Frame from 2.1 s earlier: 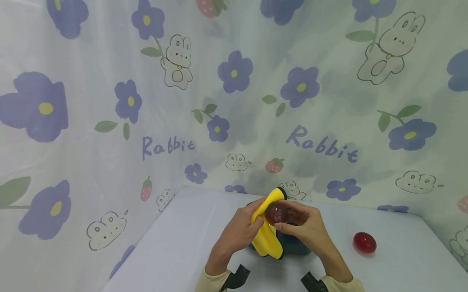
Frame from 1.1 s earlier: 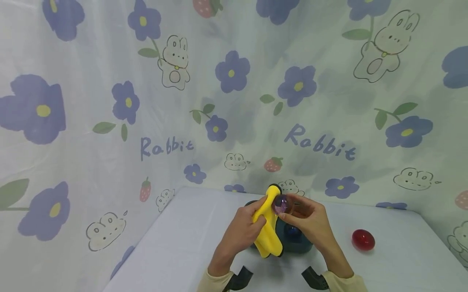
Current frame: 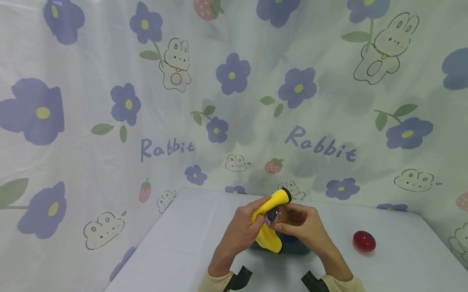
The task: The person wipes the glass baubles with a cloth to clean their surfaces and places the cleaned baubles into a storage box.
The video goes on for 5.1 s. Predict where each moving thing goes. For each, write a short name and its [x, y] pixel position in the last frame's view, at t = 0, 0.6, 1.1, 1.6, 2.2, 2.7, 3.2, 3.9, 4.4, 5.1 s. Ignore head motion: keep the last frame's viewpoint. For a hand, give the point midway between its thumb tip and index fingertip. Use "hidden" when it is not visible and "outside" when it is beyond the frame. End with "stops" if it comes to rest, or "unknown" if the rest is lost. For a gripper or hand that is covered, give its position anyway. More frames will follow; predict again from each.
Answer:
purple glass bauble: [276, 217] [280, 207] [284, 204] [283, 210] [277, 217] [279, 211] [282, 207] [280, 212] [274, 217] [276, 212]
right hand: [268, 217] [275, 208] [277, 205] [274, 210] [268, 219] [272, 212] [275, 208] [272, 213] [266, 221] [270, 212]

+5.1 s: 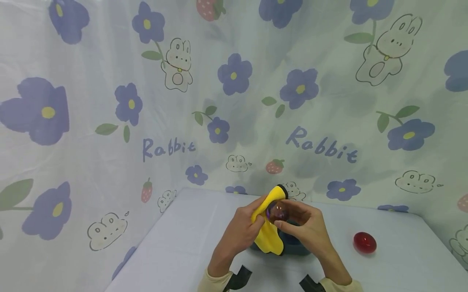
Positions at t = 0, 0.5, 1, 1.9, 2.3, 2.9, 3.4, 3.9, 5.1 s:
purple glass bauble: [277, 213] [282, 208] [285, 207] [274, 217] [279, 209] [282, 205] [281, 209] [274, 218] [284, 206]
right hand: [271, 213] [275, 209] [277, 208] [267, 218] [274, 211] [277, 207] [274, 210] [266, 221] [278, 207]

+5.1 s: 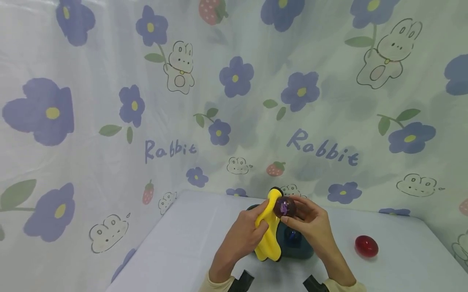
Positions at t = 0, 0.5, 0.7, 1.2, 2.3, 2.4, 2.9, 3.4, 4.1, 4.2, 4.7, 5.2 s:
purple glass bauble: [285, 208] [282, 211] [280, 216] [276, 219] [286, 208] [285, 208] [281, 216] [278, 216] [287, 207] [287, 206] [285, 211] [277, 218]
right hand: [279, 209] [276, 211] [271, 217] [270, 222] [279, 209] [279, 210] [272, 219] [272, 217] [280, 208] [281, 208] [277, 212] [269, 220]

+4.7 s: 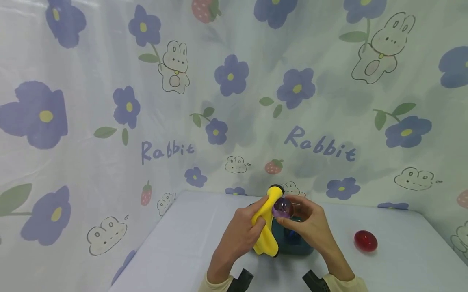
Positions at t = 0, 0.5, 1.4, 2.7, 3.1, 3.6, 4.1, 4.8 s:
purple glass bauble: [282, 208] [275, 216] [280, 209] [276, 216] [274, 217] [278, 210] [283, 206] [278, 212]
right hand: [274, 210] [267, 219] [274, 210] [267, 218] [267, 220] [271, 213] [276, 208] [270, 213]

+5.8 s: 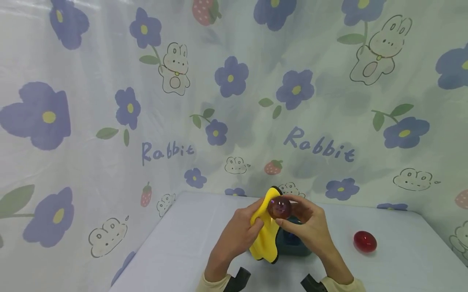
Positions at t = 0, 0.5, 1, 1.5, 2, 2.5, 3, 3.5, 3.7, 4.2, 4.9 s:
yellow cloth with dark trim: [266, 229] [269, 230] [268, 221] [271, 213] [267, 218] [260, 230] [262, 231] [262, 229] [262, 228] [261, 226] [257, 236]
purple glass bauble: [279, 208] [286, 204] [283, 208] [279, 216] [274, 221] [271, 220] [276, 211] [278, 209] [277, 213] [271, 221] [271, 220]
right hand: [273, 210] [279, 205] [275, 209] [268, 216] [265, 225] [265, 224] [271, 213] [272, 212] [269, 214] [261, 225] [263, 221]

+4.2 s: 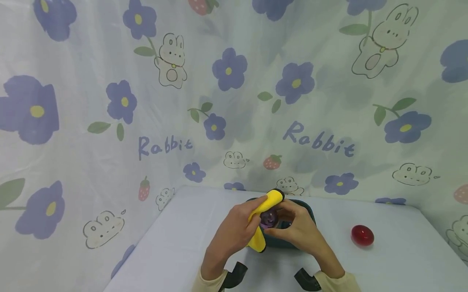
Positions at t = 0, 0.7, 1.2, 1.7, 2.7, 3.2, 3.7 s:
yellow cloth with dark trim: [259, 222] [255, 232] [256, 236] [250, 245] [230, 275] [229, 275] hidden
purple glass bauble: [269, 217] [269, 216] [276, 211] [282, 204] [267, 198] [264, 203] [267, 209]
left hand: [256, 208] [252, 207] [248, 211] [230, 220] [205, 262] [206, 262] unknown
right hand: [259, 221] [261, 217] [269, 214] [275, 205] [259, 199] [255, 205] [258, 214]

